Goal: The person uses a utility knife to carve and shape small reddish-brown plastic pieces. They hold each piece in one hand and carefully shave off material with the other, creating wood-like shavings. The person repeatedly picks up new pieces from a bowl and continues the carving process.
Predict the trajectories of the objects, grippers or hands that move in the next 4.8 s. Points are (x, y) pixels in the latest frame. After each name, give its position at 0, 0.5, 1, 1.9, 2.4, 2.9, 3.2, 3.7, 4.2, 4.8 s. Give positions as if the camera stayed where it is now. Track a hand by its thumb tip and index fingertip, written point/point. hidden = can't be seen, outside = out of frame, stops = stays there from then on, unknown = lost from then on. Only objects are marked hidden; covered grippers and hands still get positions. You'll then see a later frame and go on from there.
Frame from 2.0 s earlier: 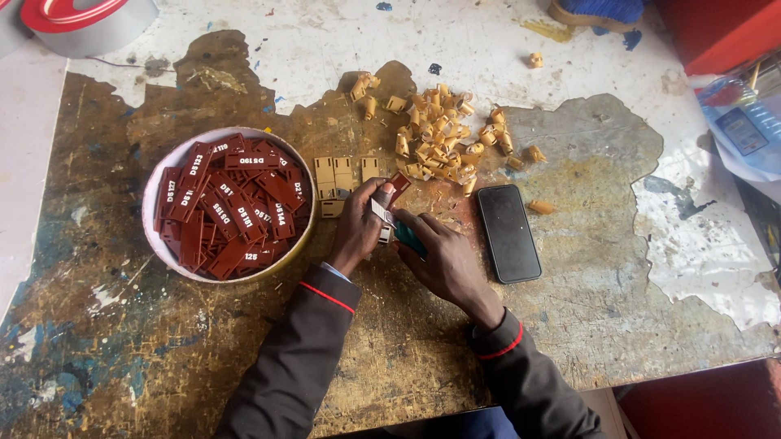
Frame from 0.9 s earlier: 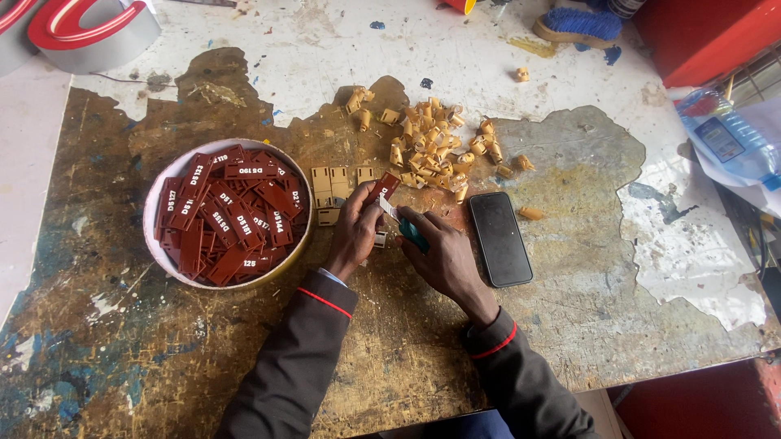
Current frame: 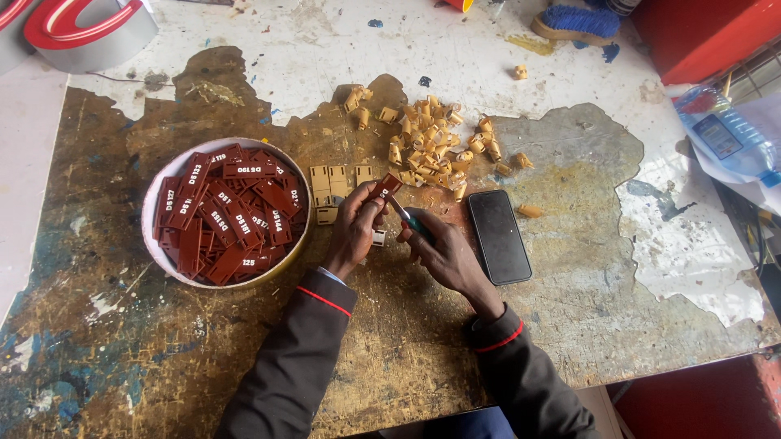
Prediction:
reddish-brown plastic tag marked DS 103: (382, 191) (382, 192) (380, 188) (390, 195) (399, 207) (385, 202) (390, 201) (397, 205) stops
teal utility knife: (416, 226) (415, 229) (421, 229) (433, 223) (443, 225) (423, 229) (422, 242) (423, 246) stops
left hand: (379, 201)/(392, 190) (379, 201)/(391, 193) (376, 200)/(386, 174) (385, 201)/(382, 185) (393, 204)/(395, 191) (383, 199)/(382, 176) (385, 205)/(392, 196) (392, 213)/(399, 204) stops
right hand: (403, 232)/(394, 215) (405, 231)/(393, 218) (410, 223)/(400, 217) (420, 215)/(415, 207) (417, 217)/(427, 200) (412, 217)/(403, 215) (408, 224)/(403, 226) (409, 223)/(404, 240) stops

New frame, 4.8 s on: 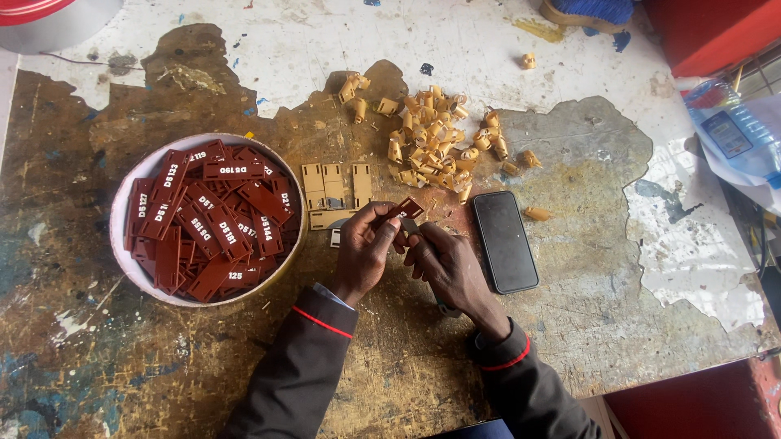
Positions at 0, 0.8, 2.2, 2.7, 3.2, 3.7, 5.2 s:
reddish-brown plastic tag marked DS 103: (402, 213) (397, 214) (392, 214) (377, 204) (399, 212) (399, 211) (367, 195)
teal utility knife: (428, 261) (432, 253) (437, 256) (444, 252) (432, 254) (435, 249) (419, 217)
left hand: (397, 219)/(405, 213) (398, 219)/(405, 209) (400, 228)/(407, 198) (388, 213)/(385, 187) (400, 217)/(405, 200) (399, 216)/(406, 202) (366, 201)/(369, 188)
right hand: (413, 237)/(410, 258) (413, 236)/(411, 257) (414, 244)/(408, 250) (423, 234)/(417, 253) (413, 240)/(408, 256) (415, 235)/(405, 235) (405, 239)/(394, 221)

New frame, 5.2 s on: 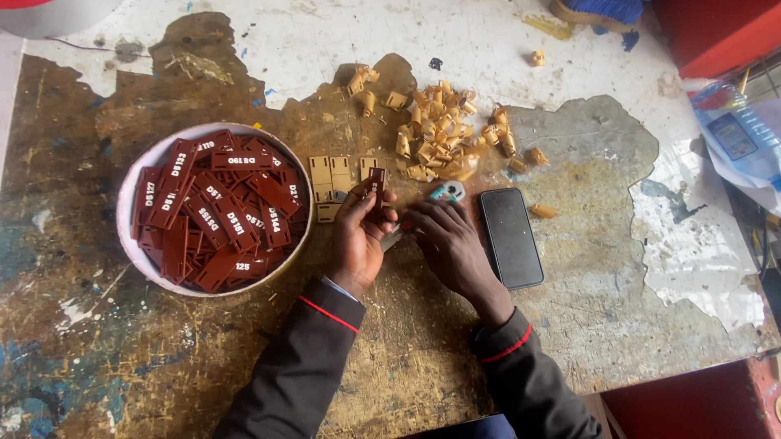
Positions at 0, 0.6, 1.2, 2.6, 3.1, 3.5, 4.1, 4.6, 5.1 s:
reddish-brown plastic tag marked DS 103: (375, 188) (405, 194) stops
left hand: (374, 194)/(377, 181) (401, 207)/(407, 178) (398, 207)/(402, 175) (400, 209)/(401, 179) (400, 209)/(404, 181) (396, 206)/(396, 178) (398, 206)/(400, 176) (399, 206)/(401, 178) (397, 208)/(401, 186)
right hand: (413, 233)/(403, 215) (418, 224)/(432, 223) (423, 220)/(426, 207) (423, 219)/(426, 205) (423, 218)/(426, 205) (421, 219)/(426, 209) stops

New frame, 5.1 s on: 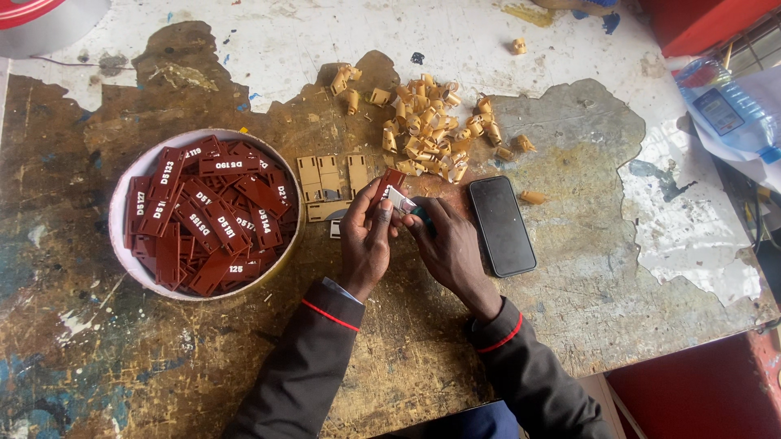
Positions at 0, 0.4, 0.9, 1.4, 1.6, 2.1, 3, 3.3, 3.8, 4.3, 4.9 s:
reddish-brown plastic tag marked DS 103: (388, 188) (383, 187) (374, 186) (366, 182) (368, 183) (384, 187) (388, 188) stops
left hand: (385, 203)/(388, 182) (385, 198)/(382, 175) (382, 197)/(379, 171) (371, 194)/(369, 170) (375, 195)/(373, 170) (381, 203)/(382, 170) (382, 199)/(386, 173) (383, 198)/(388, 171) (382, 199)/(388, 176) stops

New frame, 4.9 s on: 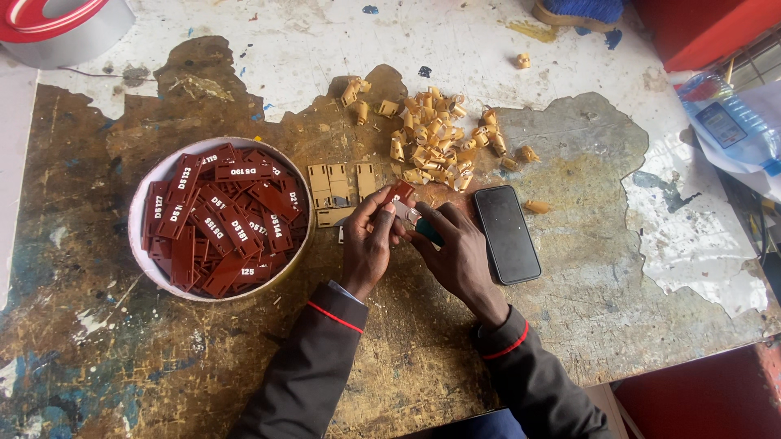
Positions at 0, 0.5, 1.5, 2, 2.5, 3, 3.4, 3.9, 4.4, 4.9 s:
reddish-brown plastic tag marked DS 103: (397, 199) (391, 194) (380, 194) (381, 194) (384, 199) (384, 202) (386, 207) (381, 202) (381, 204) (394, 208)
teal utility knife: (427, 228) (429, 226) (427, 228) (444, 220) (442, 221) (439, 222) (438, 224) (436, 225) (434, 227) (443, 224)
left hand: (389, 205)/(399, 185) (388, 203)/(389, 181) (381, 203)/(384, 180) (383, 202)/(385, 183) (393, 208)/(389, 193) (385, 208)/(388, 195) (388, 212)/(389, 205) (383, 209)/(383, 199) (385, 218)/(385, 201) (394, 223)/(397, 205)
right hand: (407, 233)/(414, 205) (406, 233)/(415, 205) (407, 232)/(415, 211) (425, 218)/(434, 227) (419, 218)/(435, 229) (418, 221)/(432, 230) (416, 223)/(432, 230) (413, 224)/(428, 230) (411, 225)/(428, 232) (418, 225)/(422, 215)

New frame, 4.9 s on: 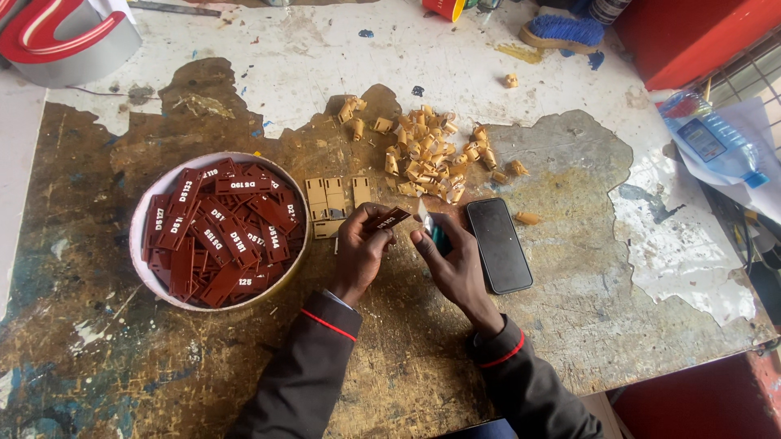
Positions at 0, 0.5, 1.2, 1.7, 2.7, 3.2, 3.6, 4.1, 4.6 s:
reddish-brown plastic tag marked DS 103: (388, 219) (404, 227) (411, 230) (388, 214) (416, 239) (381, 220) (389, 229) (401, 223) (403, 225)
teal utility knife: (436, 234) (439, 259) (446, 257) (448, 245) (466, 235) (449, 249) (441, 267) (444, 282) (445, 283)
left hand: (388, 234)/(392, 217) (391, 227)/(404, 228) (411, 238)/(418, 216) (393, 218)/(401, 203) (419, 249)/(432, 213) (400, 222)/(393, 194) (390, 218)/(408, 205) (398, 226)/(412, 223) (400, 227)/(414, 224)
right hand: (412, 236)/(416, 225) (421, 234)/(417, 235) (429, 237)/(422, 226) (436, 229)/(424, 210) (445, 218)/(441, 222) (453, 217)/(424, 213) (434, 225)/(413, 230) (419, 233)/(411, 262) (419, 234)/(412, 261)

